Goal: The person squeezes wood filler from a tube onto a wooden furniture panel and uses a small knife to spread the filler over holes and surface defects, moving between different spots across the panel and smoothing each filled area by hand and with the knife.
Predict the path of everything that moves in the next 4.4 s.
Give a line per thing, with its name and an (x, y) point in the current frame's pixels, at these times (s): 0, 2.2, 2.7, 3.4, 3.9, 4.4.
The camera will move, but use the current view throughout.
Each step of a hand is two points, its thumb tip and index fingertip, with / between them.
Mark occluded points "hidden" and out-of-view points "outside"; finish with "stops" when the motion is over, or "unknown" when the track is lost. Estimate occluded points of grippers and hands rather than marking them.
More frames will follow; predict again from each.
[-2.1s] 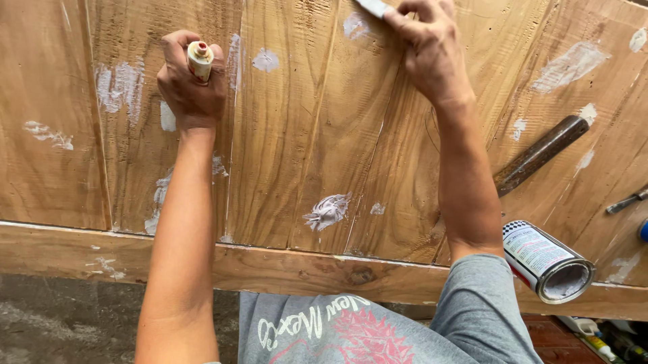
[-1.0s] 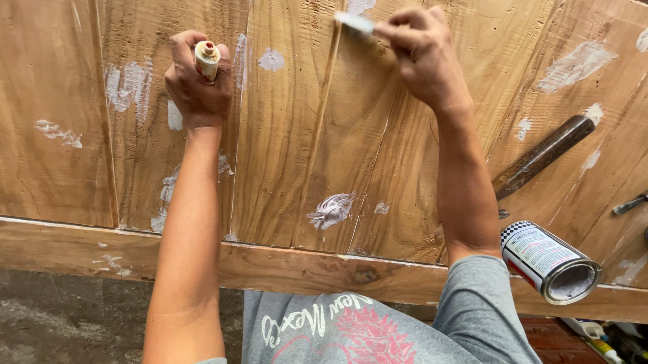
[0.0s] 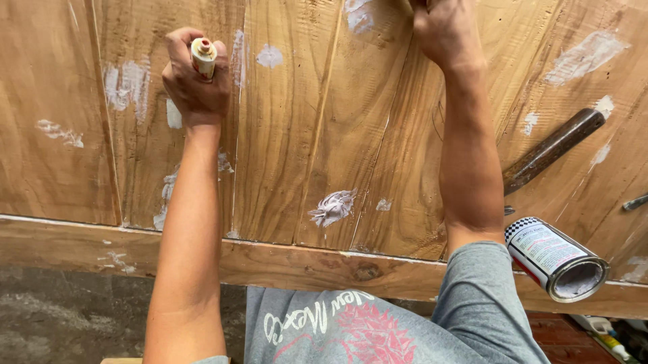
small cream-colored tube with red nozzle: (204, 57) hidden (211, 44) (208, 51) stops
small knife with dark handle: hidden hidden outside hidden hidden (394, 3)

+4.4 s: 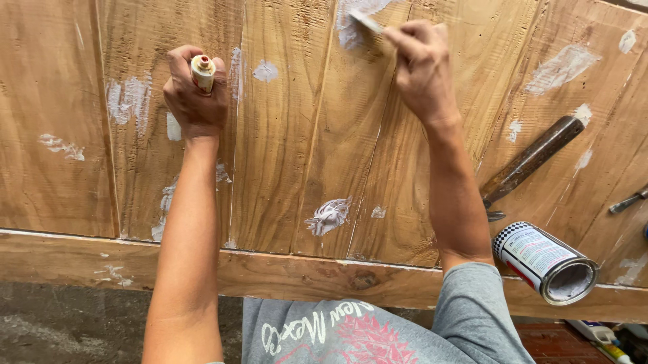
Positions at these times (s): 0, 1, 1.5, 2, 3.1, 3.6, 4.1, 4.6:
small knife with dark handle: (377, 28) (375, 161) (352, 231) (345, 234) (396, 34) (409, 20) (381, 72) (401, 43)
left hand: (218, 54)/(198, 54) (219, 66)/(200, 75) unknown
right hand: (403, 42)/(389, 26) (393, 177)/(386, 163) (370, 247)/(357, 231) (371, 240)/(354, 226) (414, 59)/(403, 45) (428, 45)/(411, 29) (404, 91)/(384, 79) (422, 60)/(410, 50)

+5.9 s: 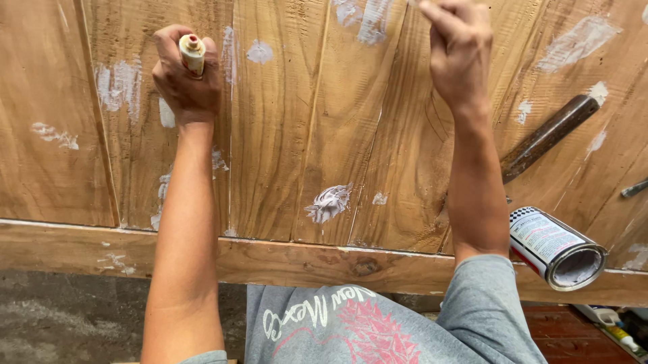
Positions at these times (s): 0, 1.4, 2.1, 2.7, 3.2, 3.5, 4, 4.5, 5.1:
small cream-colored tube with red nozzle: (192, 54) (184, 37) (219, 7) (145, 170) (262, 287) (236, 250) (242, 246) (248, 218) (257, 244)
small knife with dark handle: (413, 3) (411, 177) (412, 240) (417, 263) (325, 250) (406, 256) (431, 238) (432, 244) (429, 245)
left hand: (203, 38)/(189, 37) (200, 23)/(182, 20) outside (171, 163)/(182, 162) (292, 290)/(293, 270) (264, 243)/(260, 234) (268, 237)/(261, 229) (275, 215)/(270, 206) (282, 243)/(279, 235)
right hand: (431, 26)/(416, 12) (417, 195)/(420, 183) (411, 257)/(420, 243) (412, 280)/(421, 270) (330, 262)/(328, 251) (405, 270)/(409, 261) (429, 257)/(436, 247) (418, 262)/(428, 252) (412, 264)/(426, 254)

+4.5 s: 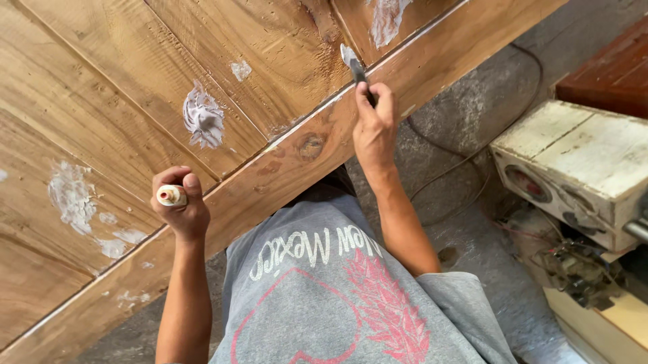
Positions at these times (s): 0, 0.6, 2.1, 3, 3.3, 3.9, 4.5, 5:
small cream-colored tube with red nozzle: (171, 196) (213, 209) (216, 208) (219, 209) (222, 204) (226, 194) (232, 187) (232, 188)
small knife with dark handle: (357, 70) (356, 75) (359, 73) (359, 69) (351, 71) (353, 42) outside (110, 82)
left hand: (191, 174)/(185, 172) (233, 191)/(228, 188) (237, 192)/(230, 184) (241, 193)/(233, 185) (242, 189)/(236, 181) (244, 180)/(239, 173) (247, 173)/(242, 167) (246, 170)/(241, 165)
right hand: (362, 101)/(359, 82) (360, 107)/(358, 86) (364, 106)/(364, 85) (361, 105)/(362, 79) (359, 99)/(354, 76) (356, 60)/(364, 48) outside (135, 106)/(120, 65)

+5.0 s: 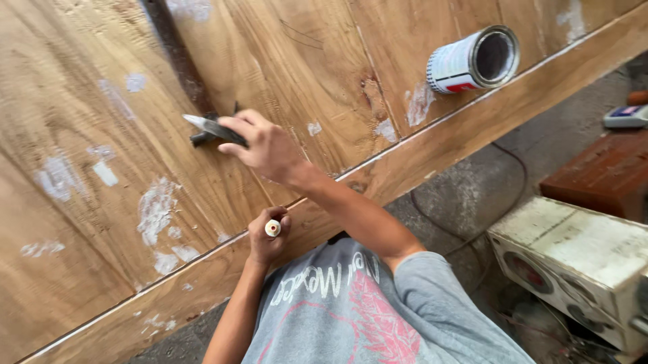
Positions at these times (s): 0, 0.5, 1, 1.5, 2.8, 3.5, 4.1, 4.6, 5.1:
small cream-colored tube with red nozzle: (272, 229) (264, 229) (265, 227) (265, 230) (260, 240) stops
small knife with dark handle: (218, 130) (336, 168) (304, 177) (291, 174) (380, 143) (391, 143) (370, 144) (383, 140) (385, 151)
claw hammer with dark wooden handle: (180, 61) (208, 106) stops
left hand: (288, 215)/(283, 210) (282, 216)/(278, 212) (281, 214)/(279, 211) (282, 218)/(279, 213) (281, 226)/(275, 221) stops
right hand: (228, 149)/(228, 121) (343, 178)/(341, 163) (322, 191)/(311, 177) (307, 189)/(298, 177) (387, 167)/(385, 149) (389, 161)/(388, 146) (380, 167)/(378, 149) (384, 162)/(382, 145) (388, 173)/(387, 154)

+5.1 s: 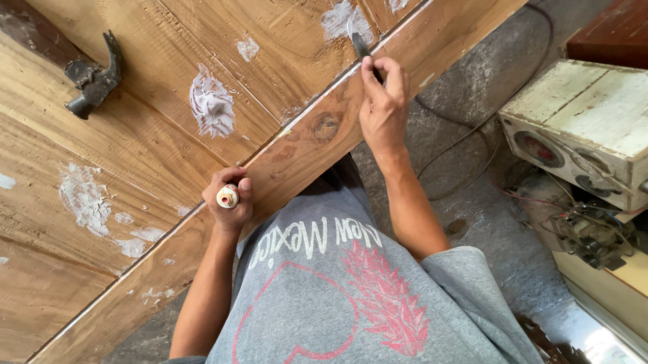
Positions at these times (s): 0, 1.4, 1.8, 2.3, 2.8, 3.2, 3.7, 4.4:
small cream-colored tube with red nozzle: (228, 196) (231, 191) (236, 184) (232, 188) (229, 190) stops
small knife with dark handle: (361, 50) (302, 99) (246, 110) (257, 126) (370, 45) (375, 49) (333, 72) (334, 62)
right hand: (369, 81)/(364, 55) (335, 116)/(318, 99) (280, 125)/(252, 111) (291, 130)/(270, 119) (381, 80)/(379, 58) (380, 84)/(381, 60) (355, 101)/(349, 80) (355, 90)/(346, 68)

